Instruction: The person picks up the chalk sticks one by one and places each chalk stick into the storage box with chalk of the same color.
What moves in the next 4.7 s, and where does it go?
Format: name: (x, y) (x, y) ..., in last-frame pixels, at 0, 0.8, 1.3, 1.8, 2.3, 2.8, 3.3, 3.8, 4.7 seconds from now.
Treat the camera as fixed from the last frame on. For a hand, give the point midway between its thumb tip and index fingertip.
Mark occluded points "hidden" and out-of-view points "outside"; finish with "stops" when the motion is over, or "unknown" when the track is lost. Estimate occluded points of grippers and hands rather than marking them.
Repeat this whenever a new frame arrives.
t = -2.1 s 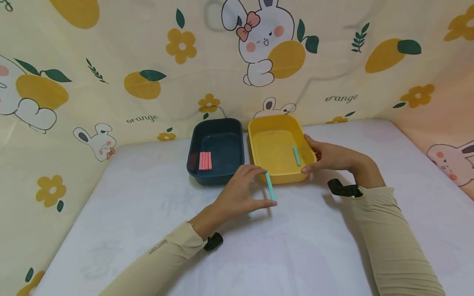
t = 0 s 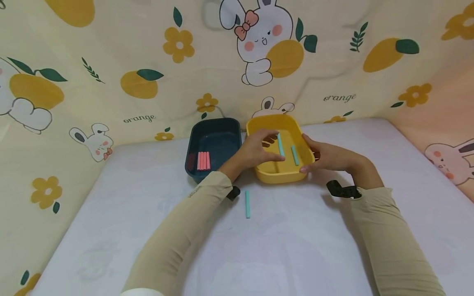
teal chalk stick: (281, 146) (293, 153) stops
left hand: (287, 145) (298, 154) (298, 157) (298, 156) (297, 154) (297, 154) (298, 141) (283, 139) (255, 196)

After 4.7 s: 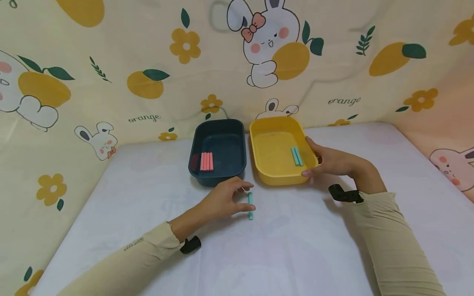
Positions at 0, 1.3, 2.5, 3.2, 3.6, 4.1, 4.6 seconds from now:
teal chalk stick: (250, 206) (250, 205) (262, 186) (266, 167) (271, 163) (278, 153) (282, 146)
left hand: (258, 198) (257, 205) (267, 187) (270, 167) (276, 163) (284, 153) (287, 147)

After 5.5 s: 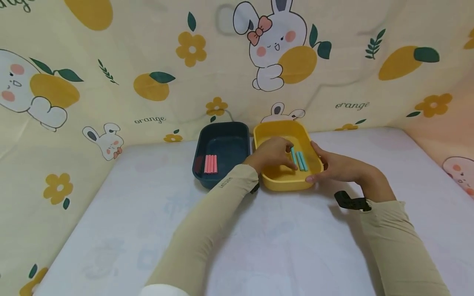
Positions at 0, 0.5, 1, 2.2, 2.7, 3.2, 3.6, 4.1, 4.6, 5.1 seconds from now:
left hand: (300, 160) (303, 162) (302, 161) (303, 161) (310, 152) (302, 154) (294, 169) (295, 168) (289, 178) (228, 177)

